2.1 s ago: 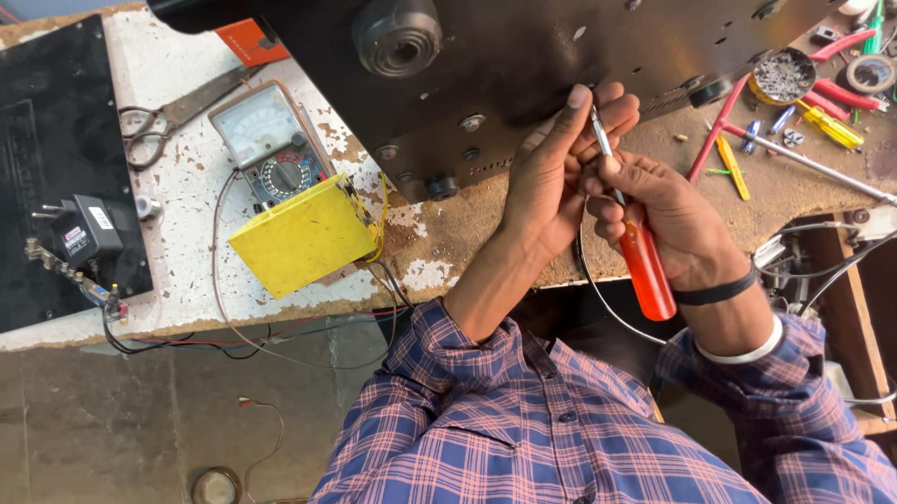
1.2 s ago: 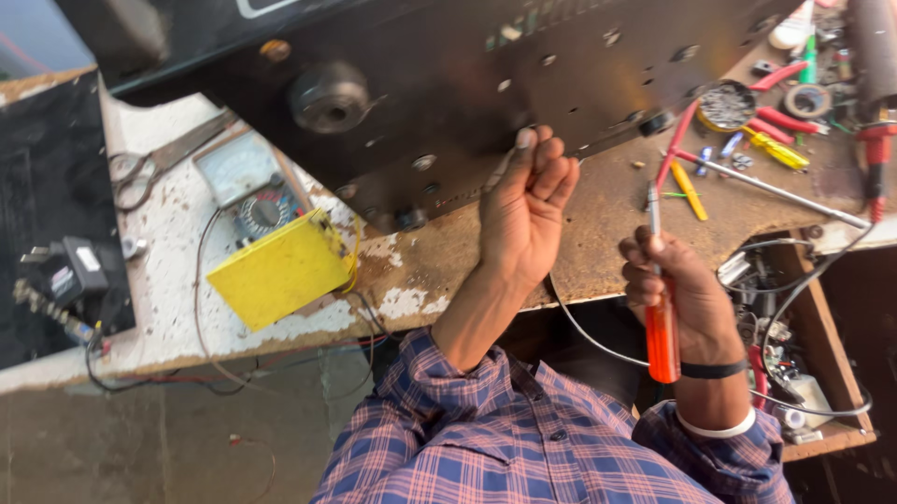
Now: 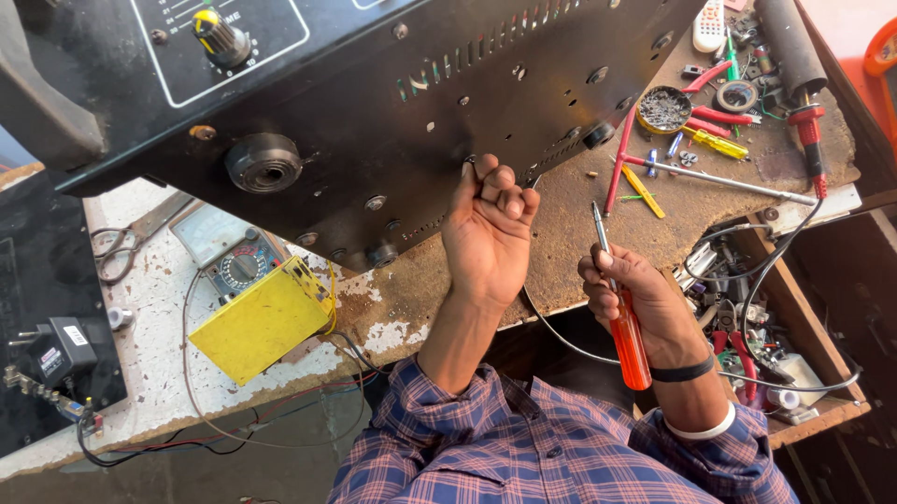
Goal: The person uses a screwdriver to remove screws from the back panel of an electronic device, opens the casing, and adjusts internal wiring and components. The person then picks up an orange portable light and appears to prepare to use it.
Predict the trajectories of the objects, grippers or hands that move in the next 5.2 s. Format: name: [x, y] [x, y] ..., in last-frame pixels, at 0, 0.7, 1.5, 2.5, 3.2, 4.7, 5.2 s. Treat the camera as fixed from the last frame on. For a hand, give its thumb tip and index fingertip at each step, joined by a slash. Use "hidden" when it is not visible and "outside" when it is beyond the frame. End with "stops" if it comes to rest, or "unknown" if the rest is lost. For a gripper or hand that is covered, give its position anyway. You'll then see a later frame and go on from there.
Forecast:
orange-handled screwdriver: [624, 319] [527, 211] [537, 155] [704, 130] [571, 393] [675, 250] [585, 222]
small metal screw: [471, 158] [479, 150] [488, 151] hidden hidden hidden hidden
left hand: [465, 167]/[492, 163] [443, 232]/[464, 232] [455, 225]/[478, 227] [512, 217]/[521, 213] [485, 173]/[476, 168] [562, 146]/[605, 147] [477, 138]/[501, 112]
right hand: [608, 254]/[603, 264] [482, 153]/[474, 173] [489, 155]/[499, 163] [674, 155]/[675, 154] [553, 339]/[539, 330] [660, 266]/[697, 255] [580, 243]/[605, 226]

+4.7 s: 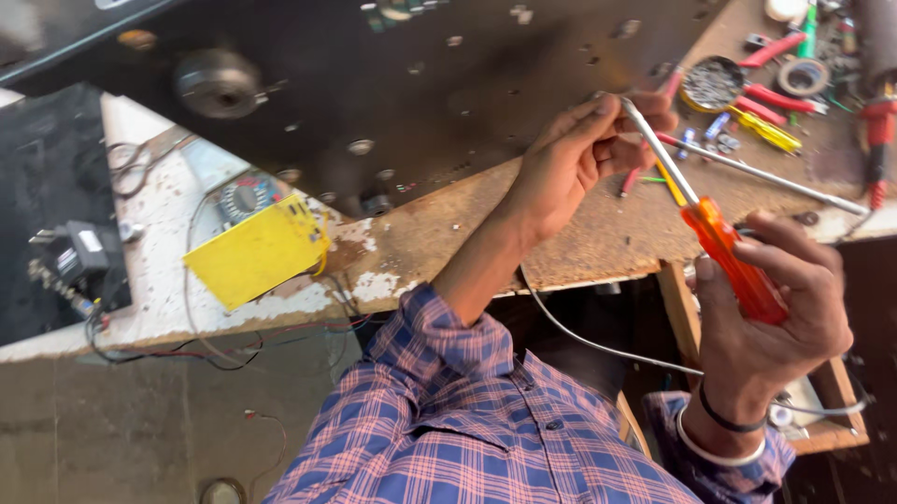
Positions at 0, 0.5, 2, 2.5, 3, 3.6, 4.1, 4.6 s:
orange-handled screwdriver: [718, 238] [619, 190] [598, 174] [612, 181] [619, 184] [607, 188] [620, 183] [619, 199]
small metal screw: [454, 41] [454, 41] [454, 41] [459, 7] [458, 6] [460, 12] [404, 13] [425, 48]
left hand: [610, 102]/[660, 110] [512, 76]/[546, 49] [520, 62]/[548, 54] [534, 65]/[565, 52] [524, 70]/[559, 55] [512, 62]/[543, 59] [520, 73]/[548, 47] [535, 70]/[563, 51]
right hand: [696, 254]/[742, 247] [609, 213]/[642, 197] [610, 311]/[653, 137] [514, 128]/[563, 104] [519, 123]/[560, 107] [531, 122]/[565, 90] [523, 250]/[621, 133] [611, 241]/[602, 222]

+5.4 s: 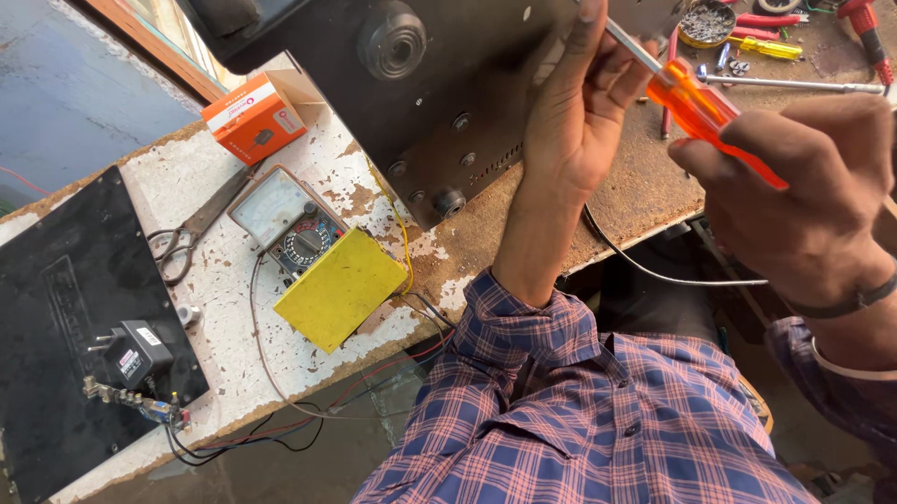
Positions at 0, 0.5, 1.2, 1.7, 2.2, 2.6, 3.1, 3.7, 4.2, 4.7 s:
orange-handled screwdriver: [694, 105] [692, 102] [699, 102] [690, 104] [701, 109] [689, 113] [691, 118] [693, 105] [691, 89] [677, 122]
left hand: [587, 27]/[599, 36] [610, 24]/[627, 46] [589, 33]/[622, 7] [581, 36]/[614, 6] [566, 23]/outside [546, 18]/outside [551, 8]/outside [554, 2]/outside outside [578, 30]/[601, 24]
right hand: [720, 135]/[670, 134] [639, 210]/[704, 101] [724, 156]/[748, 127] [697, 131]/[768, 84] [682, 150]/[723, 97] [691, 142]/[723, 113] [679, 148]/[733, 107] [698, 133]/[736, 101] [694, 121]/[756, 69] [656, 171]/[745, 72]

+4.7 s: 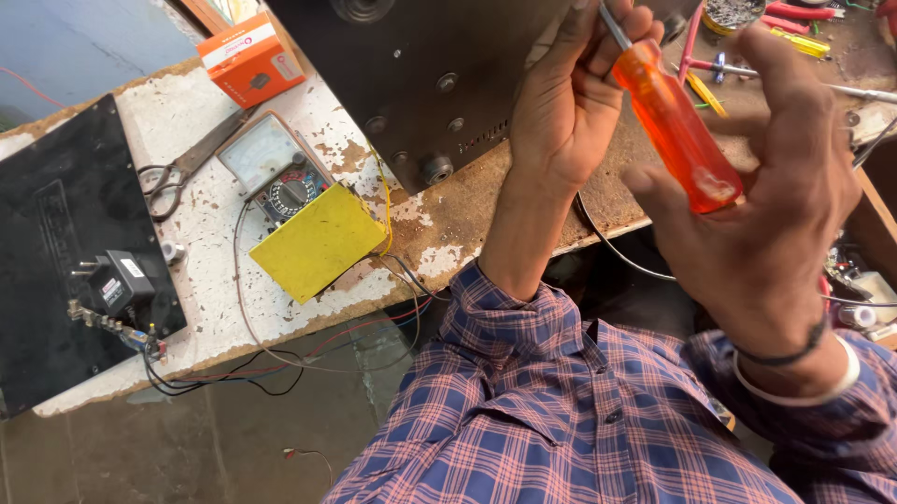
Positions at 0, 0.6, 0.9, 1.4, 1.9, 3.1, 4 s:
orange-handled screwdriver: [666, 119] [658, 93] [652, 122] [669, 115] [658, 96] [665, 47] outside
left hand: [578, 14]/[603, 10] [559, 7]/[579, 14] [545, 14]/[571, 22] [554, 10]/[576, 23] [546, 15]/[577, 7] outside/[535, 16] [629, 4]/[634, 45]
right hand: [632, 168]/[731, 70] [643, 150]/[703, 89] [637, 173]/[707, 95] [645, 155]/[640, 145] [666, 137]/[664, 114] [653, 102]/[697, 42] outside

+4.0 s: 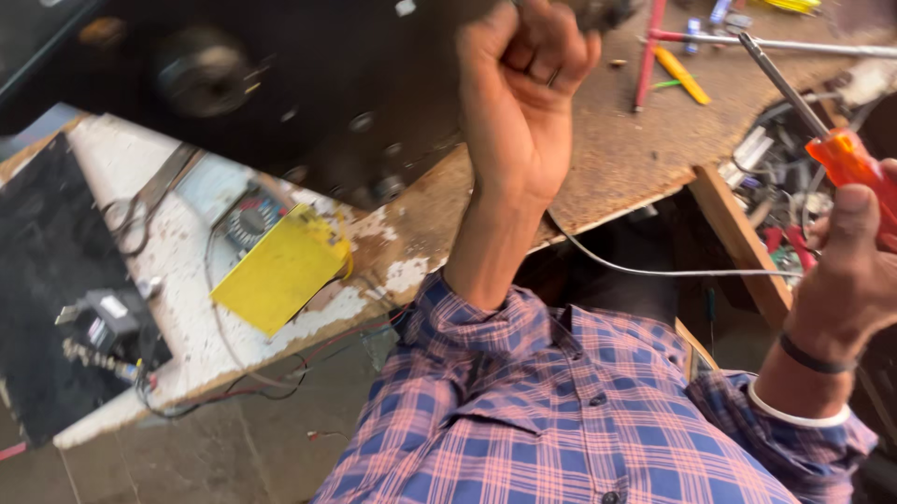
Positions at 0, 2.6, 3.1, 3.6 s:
orange-handled screwdriver: [848, 161] hidden hidden [823, 241]
black amplifier chassis: [308, 70] [431, 110] [496, 193] [527, 203]
left hand: [527, 13]/[539, 56] [379, 249]/[346, 240] [414, 325]/[391, 313] [413, 362]/[398, 350]

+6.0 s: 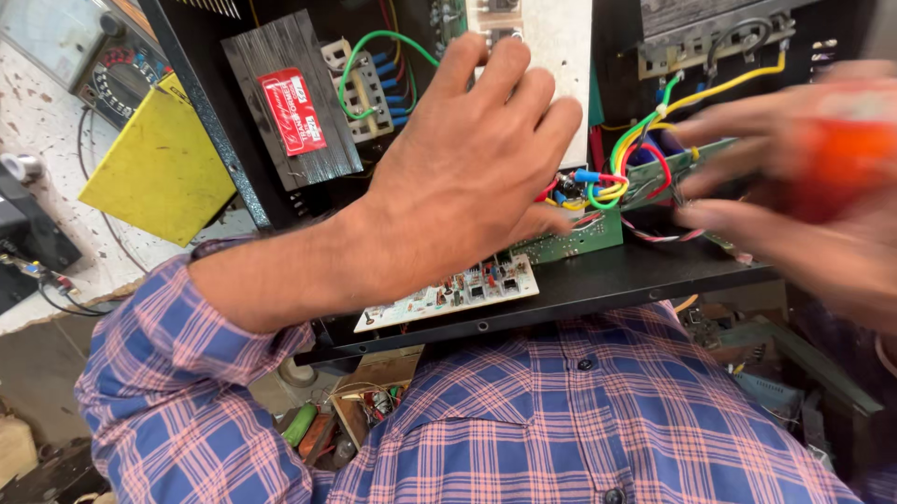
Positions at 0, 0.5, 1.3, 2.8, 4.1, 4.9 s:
orange-handled screwdriver: [848, 147] [684, 135] [672, 88] [672, 113] [745, 230] [756, 282]
green circuit board with metal heatsink: [540, 77] [546, 82] [534, 70] [531, 59] [540, 44] [533, 40]
left hand: [561, 238]/[536, 123] [577, 175]/[545, 109] [580, 168]/[539, 127] [536, 190]/[537, 136] [537, 190]/[526, 146] [532, 196]/[529, 152]
right hand: [705, 209]/[740, 162] [628, 185]/[671, 149] [622, 160]/[653, 130] [627, 177]/[672, 115] [748, 258]/[777, 180] [815, 377]/[768, 311]

